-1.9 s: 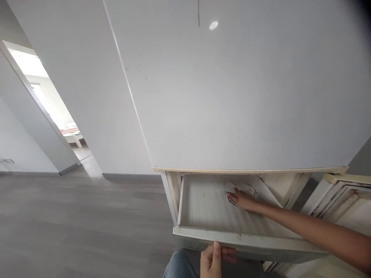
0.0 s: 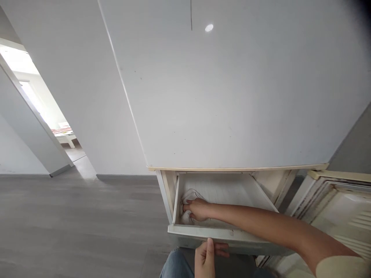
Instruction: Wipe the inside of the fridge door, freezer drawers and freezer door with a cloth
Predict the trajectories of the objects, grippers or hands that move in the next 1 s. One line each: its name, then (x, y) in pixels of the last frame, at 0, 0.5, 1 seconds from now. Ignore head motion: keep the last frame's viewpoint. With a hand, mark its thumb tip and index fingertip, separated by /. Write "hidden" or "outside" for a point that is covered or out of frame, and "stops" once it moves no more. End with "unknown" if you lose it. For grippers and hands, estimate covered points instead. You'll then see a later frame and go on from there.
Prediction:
white cleaning cloth: (189, 205) (244, 207) (225, 226)
right hand: (193, 217)/(184, 213) (248, 210)/(236, 210) (229, 232)/(237, 245)

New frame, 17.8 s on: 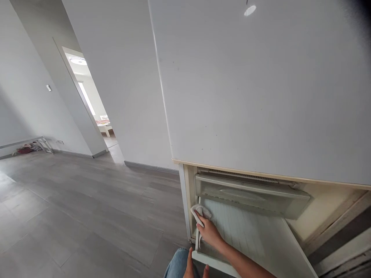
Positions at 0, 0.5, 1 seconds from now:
white cleaning cloth: (200, 214) (230, 244) (265, 218)
right hand: (198, 225)/(193, 212) (231, 239)/(219, 237) (273, 223)/(268, 225)

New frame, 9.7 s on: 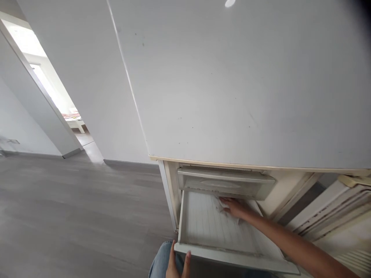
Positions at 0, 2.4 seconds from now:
white cleaning cloth: (228, 208) (265, 253)
right hand: (226, 211)/(220, 201) (258, 244)/(265, 251)

